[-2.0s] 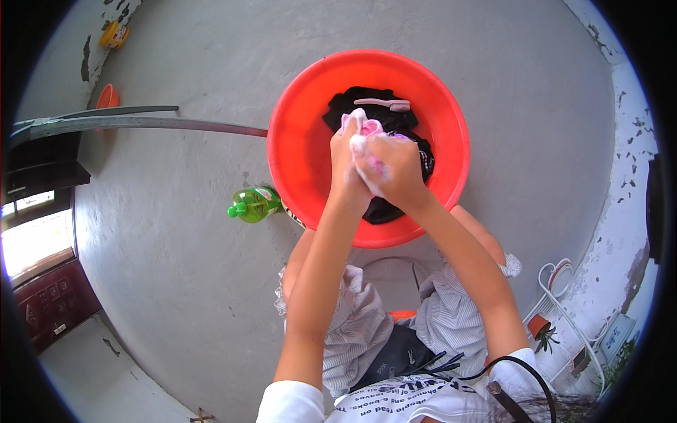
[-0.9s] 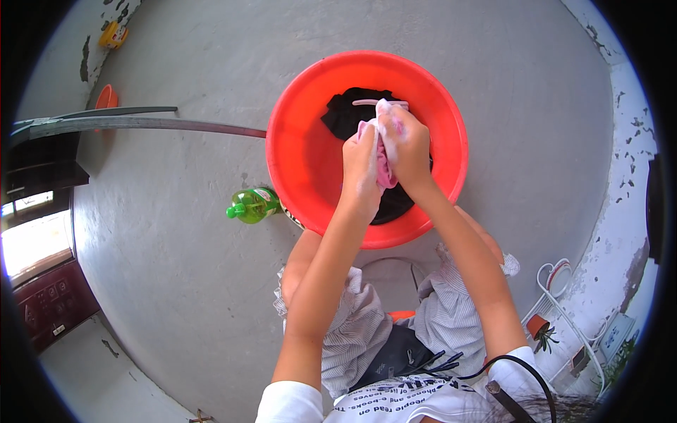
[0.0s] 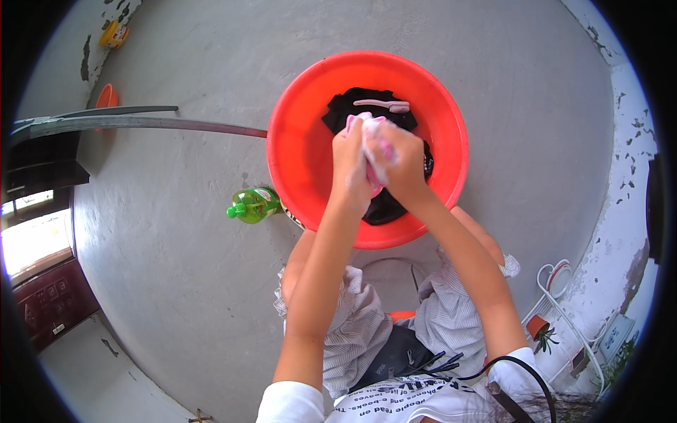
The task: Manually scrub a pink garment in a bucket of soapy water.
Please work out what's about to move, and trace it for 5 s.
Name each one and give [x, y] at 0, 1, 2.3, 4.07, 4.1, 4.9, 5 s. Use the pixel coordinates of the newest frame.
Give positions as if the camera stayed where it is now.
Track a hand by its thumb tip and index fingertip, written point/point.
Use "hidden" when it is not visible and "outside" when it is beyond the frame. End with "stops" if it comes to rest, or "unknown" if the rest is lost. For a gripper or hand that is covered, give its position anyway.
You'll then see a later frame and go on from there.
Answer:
pink garment: [371, 149] [366, 149] [359, 143] [372, 151] [372, 151] [355, 146] [362, 151]
left hand: [361, 114]/[378, 121] [352, 115]/[368, 122] [342, 110]/[355, 116] [351, 121]/[372, 123] [351, 121]/[372, 122] [340, 116]/[353, 122] [346, 118]/[362, 124]
right hand: [366, 139]/[369, 138] [361, 137]/[364, 135] [355, 147]/[356, 140] [369, 130]/[370, 130] [371, 128]/[371, 128] [350, 158]/[351, 149] [357, 144]/[361, 143]

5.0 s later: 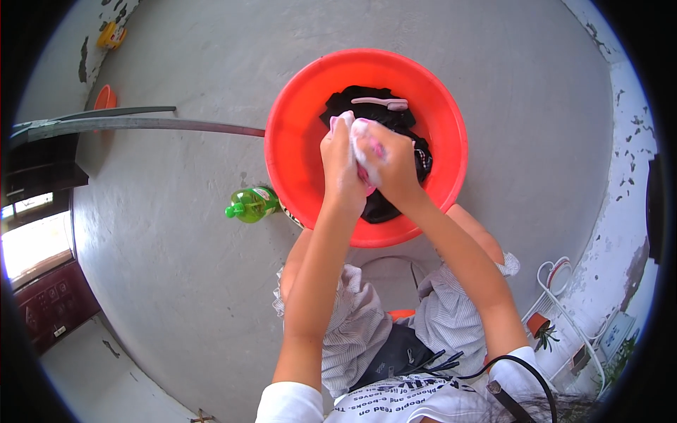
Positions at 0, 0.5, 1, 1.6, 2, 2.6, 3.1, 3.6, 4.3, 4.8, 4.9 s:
pink garment: [360, 149] [352, 142] [358, 145] [365, 150] [344, 144] [366, 150] [364, 149] [350, 143] [364, 148] [370, 150] [377, 150]
left hand: [344, 116]/[360, 121] [337, 112]/[347, 117] [341, 111]/[355, 116] [351, 113]/[366, 124] [332, 107]/[336, 122] [349, 114]/[368, 116] [347, 117]/[362, 120] [326, 115]/[345, 113] [349, 114]/[370, 116] [354, 118]/[371, 126] [361, 124]/[379, 131]
right hand: [354, 142]/[359, 140] [347, 157]/[351, 150] [352, 147]/[356, 142] [358, 136]/[361, 132] [339, 163]/[345, 160] [368, 126]/[369, 130] [362, 134]/[362, 133] [346, 160]/[352, 156] [360, 139]/[364, 134] [372, 122]/[372, 127] [376, 116]/[373, 123]

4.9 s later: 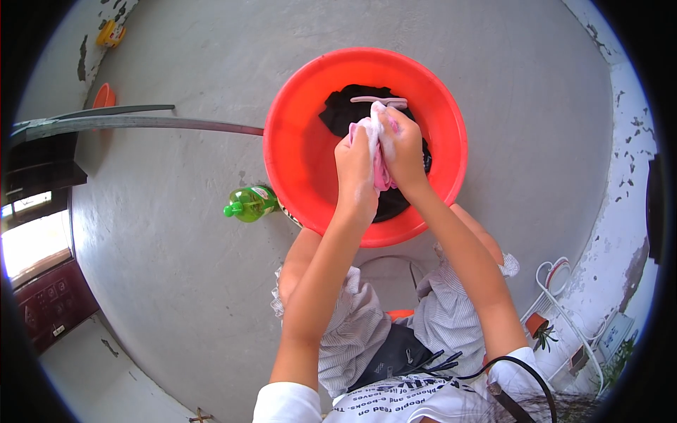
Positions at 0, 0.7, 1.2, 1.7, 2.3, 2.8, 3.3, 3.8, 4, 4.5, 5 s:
pink garment: [377, 150] [375, 149] [356, 143] [361, 147] [377, 150] [357, 144] [358, 147] [370, 150] [363, 150] [379, 150] [358, 143]
left hand: [360, 124]/[379, 131] [356, 122]/[377, 126] [334, 111]/[352, 110] [341, 110]/[361, 117] [360, 120]/[378, 127] [335, 114]/[355, 114] [339, 113]/[357, 115] [355, 121]/[371, 123] [346, 115]/[363, 116] [358, 121]/[381, 125] [339, 109]/[354, 119]
right hand: [375, 116]/[372, 123] [376, 117]/[374, 120] [350, 144]/[356, 142] [362, 132]/[365, 133] [378, 113]/[374, 124] [355, 140]/[359, 140] [359, 134]/[364, 136] [373, 121]/[368, 127] [368, 127]/[368, 131] [380, 109]/[375, 121] [353, 145]/[358, 147]

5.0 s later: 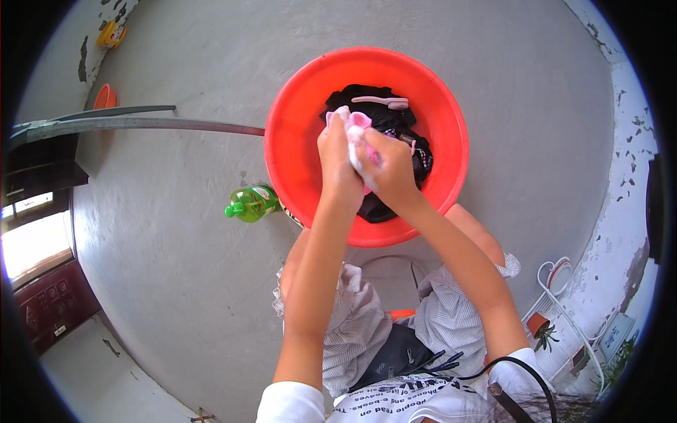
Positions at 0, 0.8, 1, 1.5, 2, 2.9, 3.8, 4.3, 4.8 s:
pink garment: [358, 143] [357, 145] [369, 149] [351, 143] [373, 149] [349, 142] [358, 146] [352, 143] [373, 148]
left hand: [339, 109]/[354, 118] [337, 114]/[356, 114] [346, 120]/[368, 121] [328, 115]/[343, 112] [354, 119]/[376, 125] [322, 114]/[344, 114] [338, 114]/[360, 116] [330, 113]/[350, 118] [355, 118]/[375, 125]
right hand: [352, 145]/[358, 147] [352, 142]/[359, 142] [372, 120]/[369, 129] [345, 156]/[355, 152] [373, 121]/[372, 122] [346, 155]/[350, 146] [353, 143]/[357, 139] [348, 147]/[354, 144] [380, 113]/[375, 123]

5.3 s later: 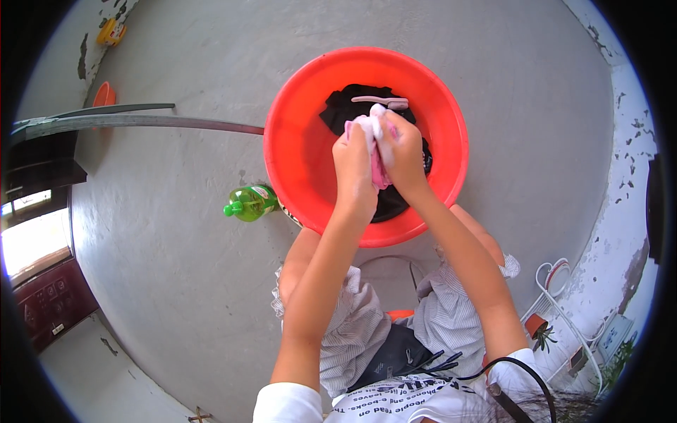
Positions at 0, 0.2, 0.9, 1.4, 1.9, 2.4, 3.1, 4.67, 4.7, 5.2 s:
pink garment: [373, 149] [372, 149] [374, 149] [379, 150] [360, 147] [359, 147] [367, 148] [352, 141] [352, 141] [368, 149]
left hand: [359, 123]/[375, 131] [354, 119]/[373, 125] [357, 116]/[377, 125] [367, 122]/[381, 130] [346, 113]/[364, 118] [344, 111]/[362, 114] [347, 116]/[365, 118] [333, 113]/[350, 115] [331, 113]/[346, 115] [350, 116]/[370, 124]
right hand: [376, 117]/[372, 125] [376, 118]/[372, 127] [377, 118]/[376, 128] [380, 111]/[378, 124] [356, 139]/[360, 139] [359, 135]/[361, 134] [369, 123]/[369, 129] [353, 146]/[356, 142] [351, 149]/[355, 144] [369, 125]/[369, 128]

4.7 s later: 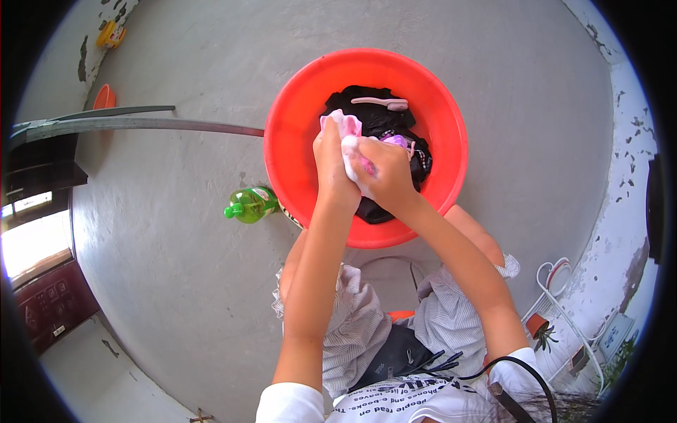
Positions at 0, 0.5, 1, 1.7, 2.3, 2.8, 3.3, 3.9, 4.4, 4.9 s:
pink garment: [351, 143] [367, 150] [370, 150] [374, 151] [360, 149] [347, 144] [372, 150] [371, 150] [352, 144] [356, 150]
left hand: [330, 115]/[345, 116] [349, 118]/[369, 125] [350, 121]/[369, 123] [353, 123]/[372, 125] [345, 114]/[363, 120] [326, 109]/[341, 122] [355, 117]/[374, 126] [355, 123]/[375, 127] [333, 112]/[349, 119] [340, 112]/[358, 117]
right hand: [350, 151]/[354, 146] [368, 126]/[368, 129] [371, 123]/[372, 127] [374, 120]/[374, 128] [357, 140]/[360, 141] [344, 157]/[348, 152] [376, 118]/[371, 126] [373, 120]/[370, 126] [350, 150]/[350, 144] [358, 139]/[358, 138]

